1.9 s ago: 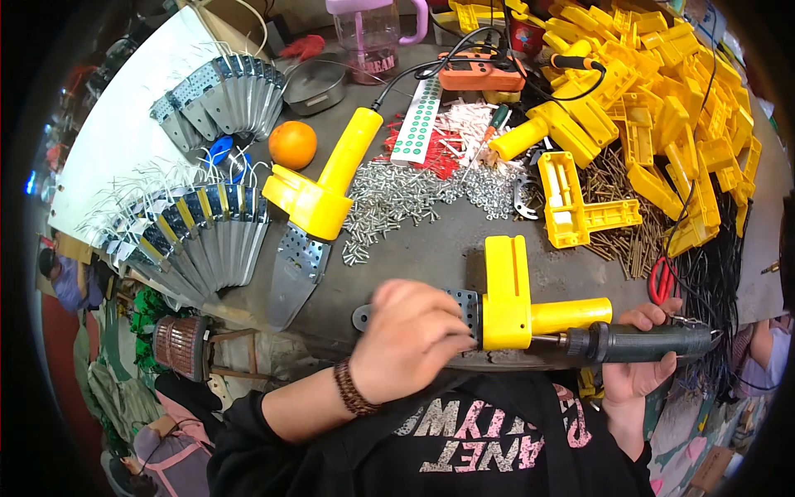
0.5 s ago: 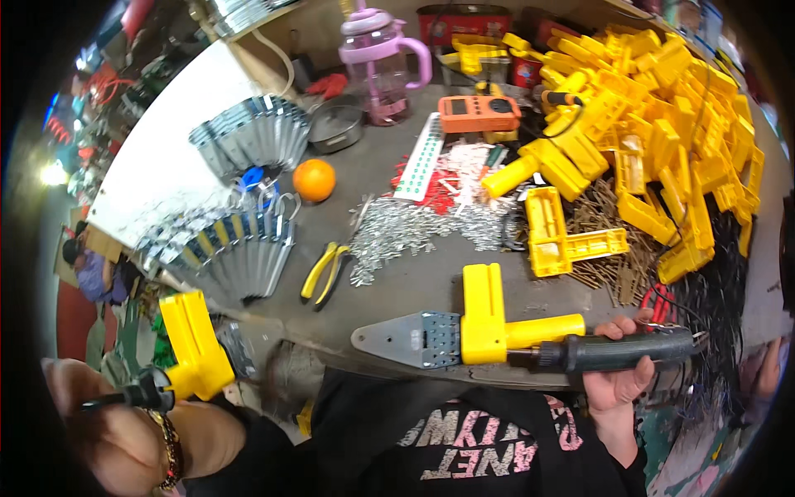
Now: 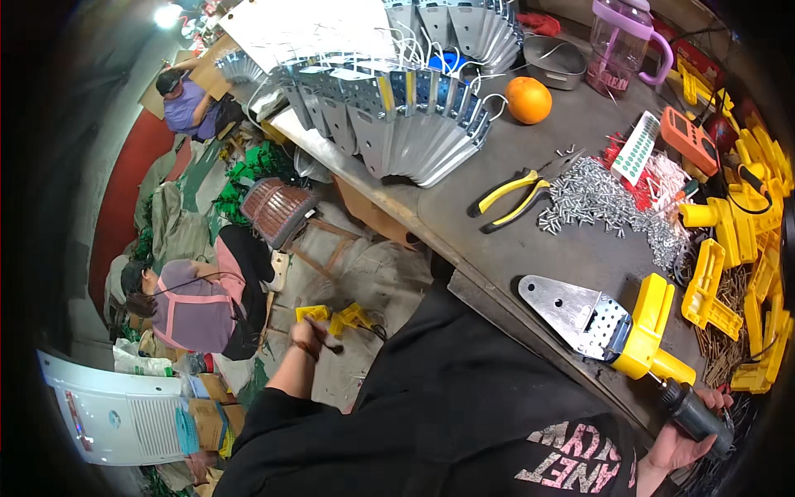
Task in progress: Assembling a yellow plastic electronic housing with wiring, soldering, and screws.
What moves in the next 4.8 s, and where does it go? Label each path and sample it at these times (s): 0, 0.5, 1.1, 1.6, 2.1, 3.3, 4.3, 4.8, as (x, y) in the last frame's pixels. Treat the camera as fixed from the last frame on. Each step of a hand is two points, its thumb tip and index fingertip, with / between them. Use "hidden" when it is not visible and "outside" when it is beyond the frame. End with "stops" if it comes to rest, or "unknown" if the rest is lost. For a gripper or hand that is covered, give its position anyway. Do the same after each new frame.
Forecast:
yellow welding tool with black cord: (318, 316) (370, 321) (370, 321) (370, 321) (370, 321) (370, 321) hidden hidden
yellow and black needle-nose pliers: (530, 186) (530, 186) (526, 186) (603, 197) (645, 271) (469, 190) stops
dark electric screwdriver: (696, 416) (690, 421) (692, 414) (689, 422) (683, 426) (708, 431) (710, 396) (711, 393)
left hand: (328, 327)/(322, 335) (490, 241)/(497, 213) (526, 224)/(501, 174) (652, 186)/(667, 184) (710, 319)/(685, 227) (587, 298)/(598, 266) (620, 261)/(634, 242) (628, 240)/(632, 236)
right hand: (706, 440)/(728, 399) (704, 445)/(726, 401) (709, 442)/(727, 406) (702, 446)/(724, 403) (699, 457)/(723, 414) unknown

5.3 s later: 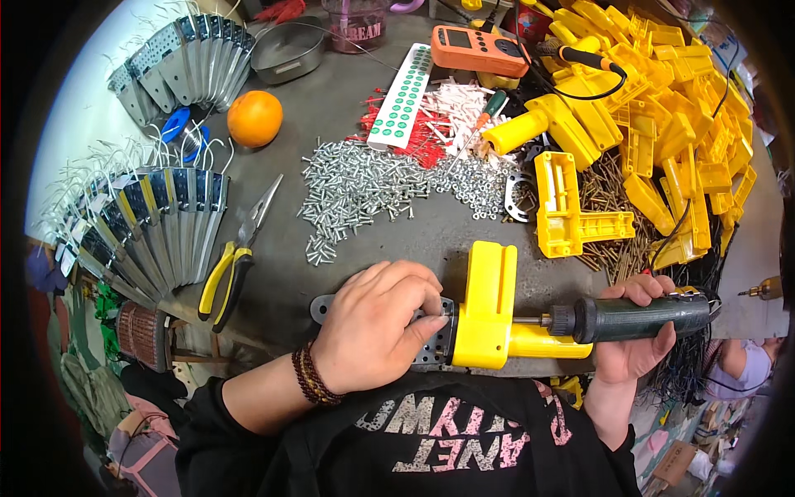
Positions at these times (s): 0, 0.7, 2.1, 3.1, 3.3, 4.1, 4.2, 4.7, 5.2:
yellow and black needle-nose pliers: (237, 257) (237, 257) (262, 306) (381, 214) (376, 219) (234, 278) (240, 283) (252, 206) (252, 206)
dark electric screwdriver: (631, 317) (629, 321) (620, 318) (614, 324) (615, 338) (713, 288) stops
yellow half housing with metal heating plate: (482, 333) (482, 333) (482, 333) (482, 333) (480, 343) (464, 343) (467, 337) (466, 299) (499, 317)
white sheet of green stickers: (401, 97) (401, 97) (401, 97) (401, 97) (401, 97) (401, 97) (401, 97) (405, 92) (380, 110)
left hand: (430, 321)/(426, 310) (427, 325)/(434, 313) (170, 418)/(132, 335) (518, 220)/(443, 118) (548, 237)/(441, 118) (214, 340)/(187, 316) (256, 349)/(214, 332) (390, 155)/(355, 112) (298, 177)/(259, 121)
right hand: (670, 336)/(674, 280) (666, 346)/(675, 284) (659, 347)/(671, 277) (651, 354)/(662, 300) (648, 372)/(661, 323) (545, 384)/(555, 329) (526, 382)/(534, 338) (536, 321)/(535, 316) (552, 334)/(562, 328)

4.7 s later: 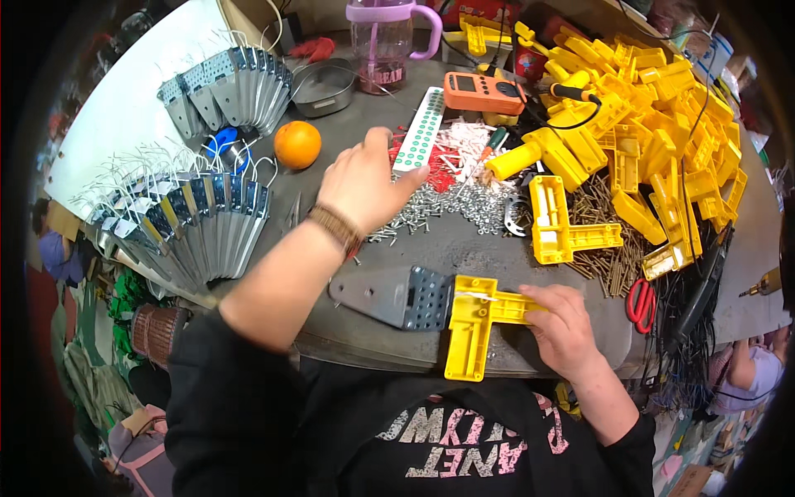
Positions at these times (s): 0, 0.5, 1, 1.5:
yellow half housing with metal heating plate: (472, 306) (500, 320) (479, 338) (479, 338)
white sheet of green stickers: (420, 130) (400, 145) (451, 313) (390, 178)
left hand: (408, 182)/(380, 146) (340, 190)/(311, 147) (447, 322)/(440, 293) (319, 208)/(289, 169)
right hand: (533, 323)/(532, 317) (550, 336)/(556, 327) (475, 321)/(481, 298) (512, 336)/(528, 336)

